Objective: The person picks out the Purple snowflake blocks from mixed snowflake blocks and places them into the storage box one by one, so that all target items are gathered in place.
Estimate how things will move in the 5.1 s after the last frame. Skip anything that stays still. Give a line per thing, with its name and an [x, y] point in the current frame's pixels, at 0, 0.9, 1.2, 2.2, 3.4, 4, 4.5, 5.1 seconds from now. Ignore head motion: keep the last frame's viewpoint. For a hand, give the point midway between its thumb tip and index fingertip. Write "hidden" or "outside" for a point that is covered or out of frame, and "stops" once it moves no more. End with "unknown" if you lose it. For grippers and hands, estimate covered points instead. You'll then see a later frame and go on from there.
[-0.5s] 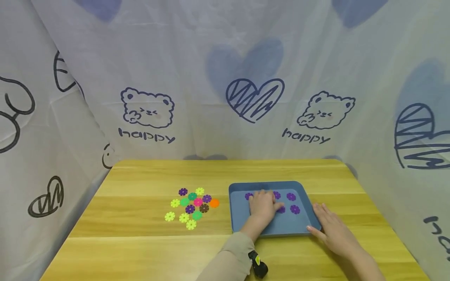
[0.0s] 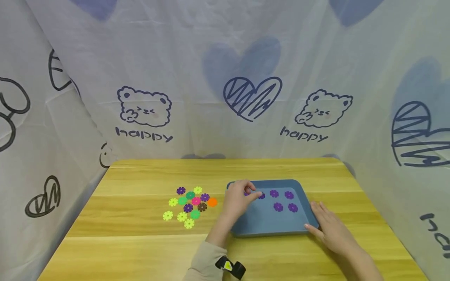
purple snowflake block: [188, 208] [188, 208] [188, 206] [199, 199] [264, 203] [264, 207] stops
left hand: [255, 190] [192, 198] [192, 202] [199, 198] [260, 201] [261, 203] [252, 191] [214, 184]

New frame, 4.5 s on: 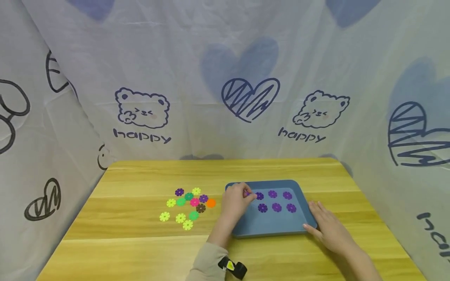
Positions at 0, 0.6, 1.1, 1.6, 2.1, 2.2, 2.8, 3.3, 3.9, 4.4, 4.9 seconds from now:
purple snowflake block: [203, 198] [204, 198] [204, 198] [203, 197] [210, 191] [214, 189] [247, 202] [248, 207] stops
left hand: [251, 192] [212, 185] [205, 193] [205, 194] [209, 187] [213, 186] [242, 199] [244, 201] [244, 201] [237, 191] [205, 179]

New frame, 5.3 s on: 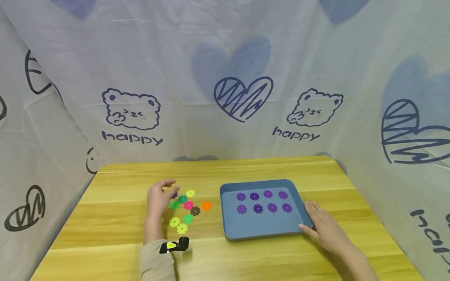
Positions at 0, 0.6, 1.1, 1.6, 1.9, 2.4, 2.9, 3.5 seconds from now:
purple snowflake block: [174, 195] [172, 194] [176, 192] [192, 186] [210, 188] [232, 197] [233, 202] [232, 205]
left hand: [179, 182] [175, 189] [179, 188] [194, 183] [210, 186] [230, 194] [232, 199] [230, 194]

